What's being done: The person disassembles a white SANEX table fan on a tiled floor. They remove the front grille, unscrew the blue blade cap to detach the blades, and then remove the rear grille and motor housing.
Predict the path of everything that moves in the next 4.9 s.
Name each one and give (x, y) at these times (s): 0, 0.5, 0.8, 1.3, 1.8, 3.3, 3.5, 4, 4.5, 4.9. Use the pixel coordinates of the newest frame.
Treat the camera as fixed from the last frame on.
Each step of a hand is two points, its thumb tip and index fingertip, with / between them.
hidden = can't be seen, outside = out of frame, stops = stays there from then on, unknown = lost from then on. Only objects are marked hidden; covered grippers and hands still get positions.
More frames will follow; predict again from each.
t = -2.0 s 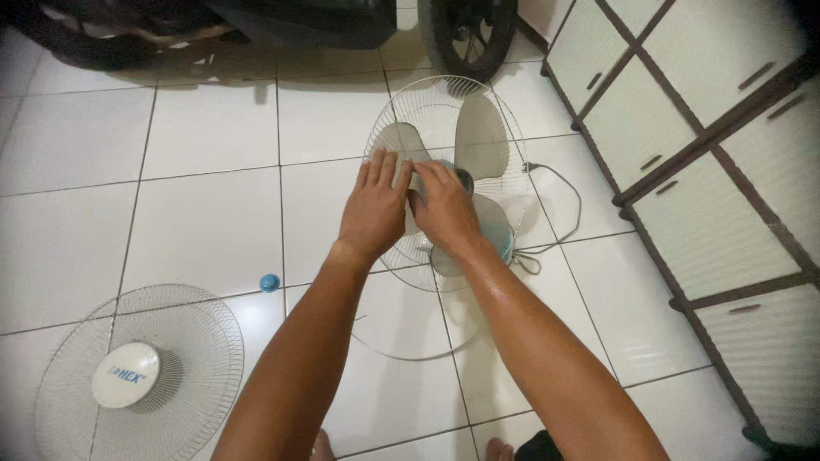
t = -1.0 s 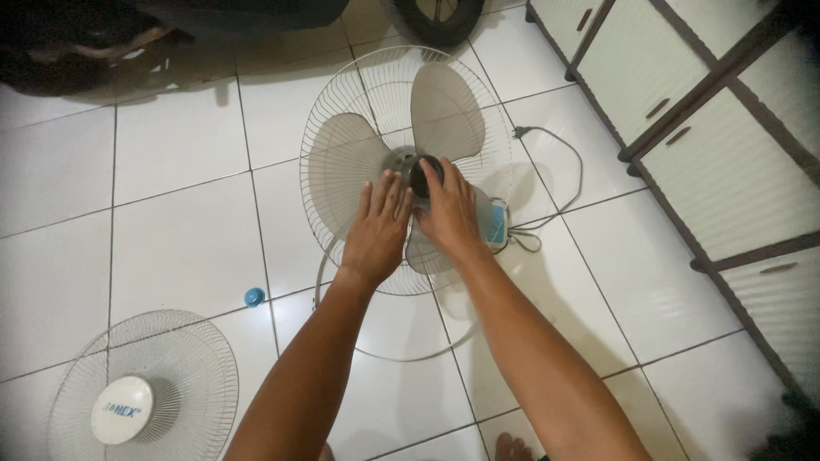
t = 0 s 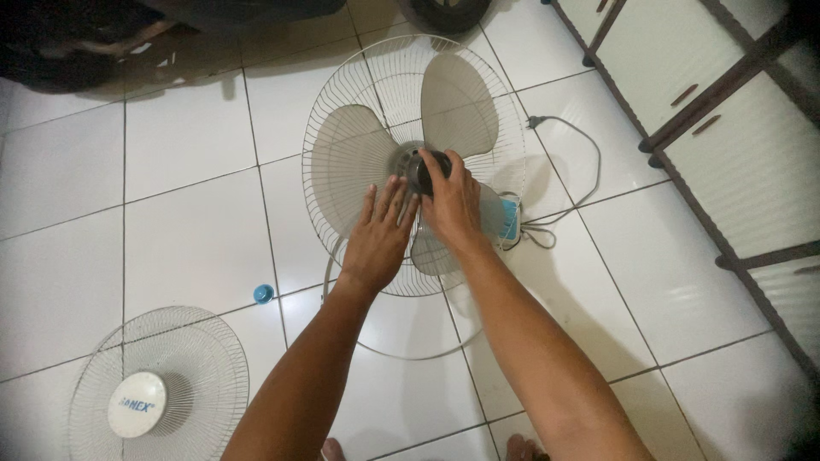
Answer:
grey three-blade fan propeller: (428, 172) (429, 171) (430, 169) (433, 170) (430, 170) (290, 181) (238, 189) (172, 224) (209, 244) (245, 245)
left hand: (401, 227)/(413, 192) (409, 260)/(415, 234) (405, 262)/(415, 233) (402, 263)/(411, 235) (397, 264)/(408, 233) (243, 258)/(241, 212) (196, 263)/(187, 218) (133, 291)/(116, 253) (174, 296)/(157, 267) (212, 294)/(197, 268)
right hand: (424, 200)/(424, 150) (422, 199)/(425, 146) (425, 198)/(428, 145) (425, 199)/(430, 145) (424, 200)/(426, 143) (279, 222)/(249, 161) (226, 232)/(186, 174) (161, 266)/(120, 213) (191, 274)/(172, 231) (227, 267)/(216, 229)

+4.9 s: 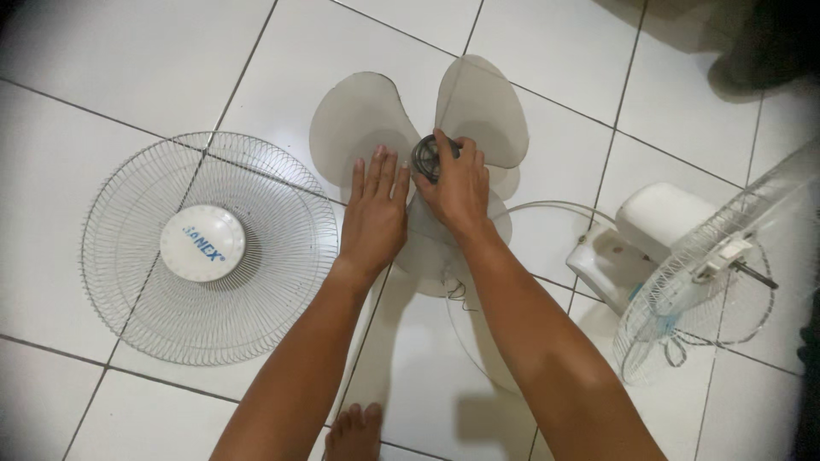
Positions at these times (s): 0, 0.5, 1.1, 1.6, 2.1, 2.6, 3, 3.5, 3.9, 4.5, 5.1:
grey three-blade fan propeller: (433, 159) (428, 157) (430, 160) (428, 156) (420, 179) stops
white plastic grille lock nut: (730, 259) (730, 259) (730, 259) (730, 259) (730, 259) (730, 259) (730, 259) (730, 259) (730, 259) (693, 258) (692, 260)
left hand: (396, 205)/(402, 165) (395, 216)/(396, 178) (398, 221)/(395, 181) (400, 220)/(399, 184) (426, 221)/(420, 178) (526, 234)/(545, 184) (592, 254)/(632, 208) (663, 294)/(744, 267) (636, 275)/(704, 250) (612, 236)/(660, 209) (639, 278)/(690, 249)
right hand: (416, 178)/(439, 130) (412, 175)/(431, 132) (413, 176)/(435, 136) (411, 174)/(438, 135) (443, 202)/(463, 164) (556, 261)/(573, 223) (658, 308)/(668, 275) (696, 306)/(746, 280) (673, 278)/(724, 251) (658, 264)/(702, 238) (663, 262)/(694, 242)

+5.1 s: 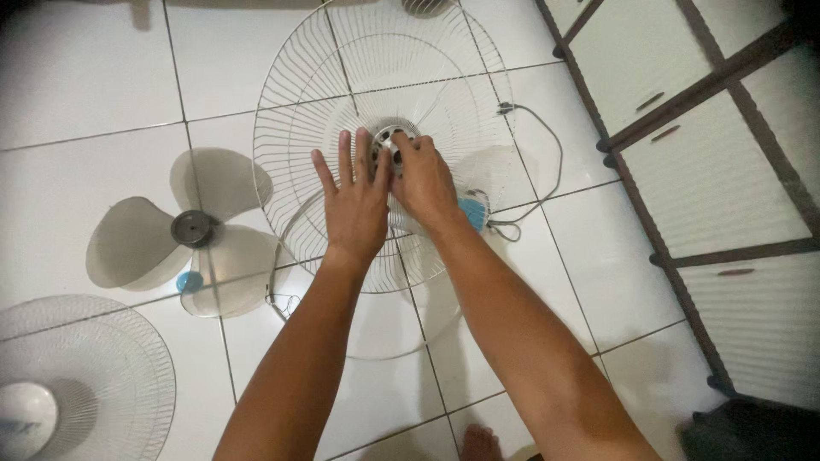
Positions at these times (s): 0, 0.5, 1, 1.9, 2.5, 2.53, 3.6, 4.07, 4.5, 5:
left hand: (374, 193)/(385, 147) (362, 192)/(378, 147) (318, 126)/(330, 86) (274, 129)/(273, 51) (274, 128)/(275, 51) (273, 127)/(275, 51) (274, 128)/(276, 51) (276, 127)/(279, 52) (279, 130)/(286, 55) (284, 126)/(289, 52)
right hand: (388, 169)/(396, 138) (396, 181)/(396, 143) (392, 182)/(401, 142) (387, 170)/(400, 140) (393, 175)/(393, 144) (395, 176)/(393, 146) (390, 171)/(410, 136) (394, 174)/(407, 141) (404, 184)/(400, 149) (390, 166)/(411, 139)

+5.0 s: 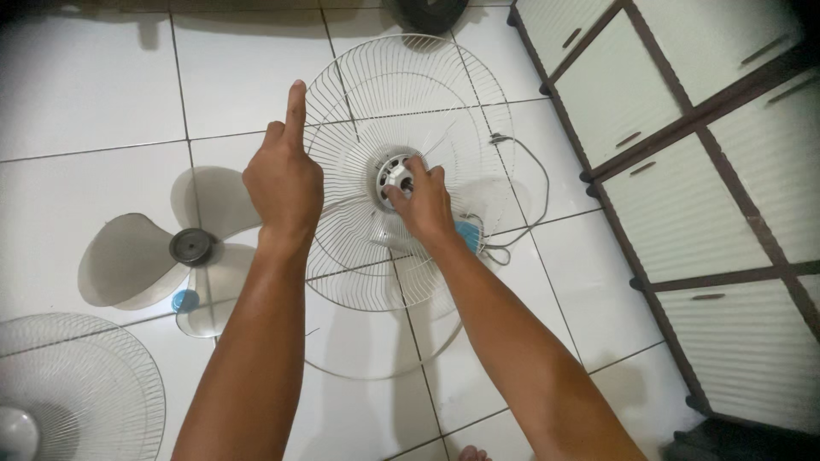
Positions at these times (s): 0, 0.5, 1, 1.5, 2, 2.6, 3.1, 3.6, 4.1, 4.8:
right hand: (386, 190)/(407, 165) (395, 200)/(394, 171) (387, 197)/(418, 166) (400, 206)/(400, 170) (384, 193)/(421, 162) (398, 202)/(393, 179) (390, 192)/(418, 165) (409, 202)/(397, 170) (392, 191)/(414, 168) (391, 188)/(420, 165)

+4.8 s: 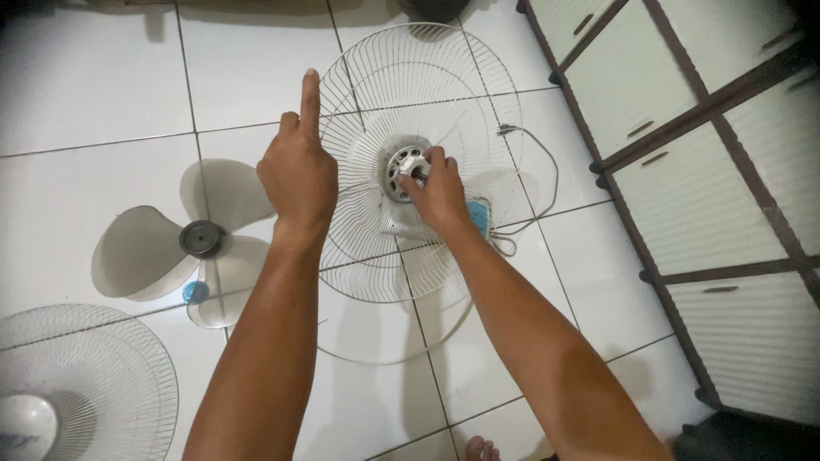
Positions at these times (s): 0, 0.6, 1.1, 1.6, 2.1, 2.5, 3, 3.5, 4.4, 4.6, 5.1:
right hand: (399, 179)/(429, 155) (411, 196)/(410, 163) (400, 179)/(429, 155) (413, 196)/(411, 158) (398, 180)/(422, 151) (411, 198)/(410, 159) (408, 188)/(421, 155) (402, 182)/(431, 154) (402, 184)/(423, 153) (412, 191)/(417, 157) (397, 179)/(418, 151)

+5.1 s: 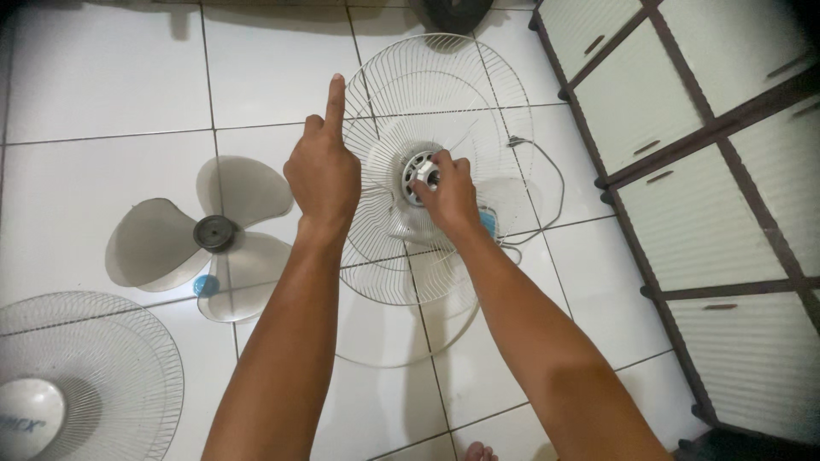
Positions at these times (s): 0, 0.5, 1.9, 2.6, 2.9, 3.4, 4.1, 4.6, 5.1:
white plastic grille lock nut: (429, 175) (429, 179) (430, 173) (432, 180) (431, 174) (433, 176) (465, 187) (491, 200) (541, 223)
left hand: (330, 147)/(336, 80) (329, 145)/(337, 78) (328, 146)/(336, 78) (329, 147)/(334, 79) (327, 148)/(334, 81) (325, 144)/(332, 79) (328, 141)/(313, 80) (356, 147)/(353, 94) (516, 229)/(529, 209)
right hand: (412, 185)/(433, 159) (418, 199)/(428, 162) (415, 174)/(439, 169) (414, 199)/(442, 159) (416, 168)/(441, 170) (420, 189)/(435, 157) (454, 202)/(468, 167) (481, 215)/(495, 179) (525, 239)/(554, 204)

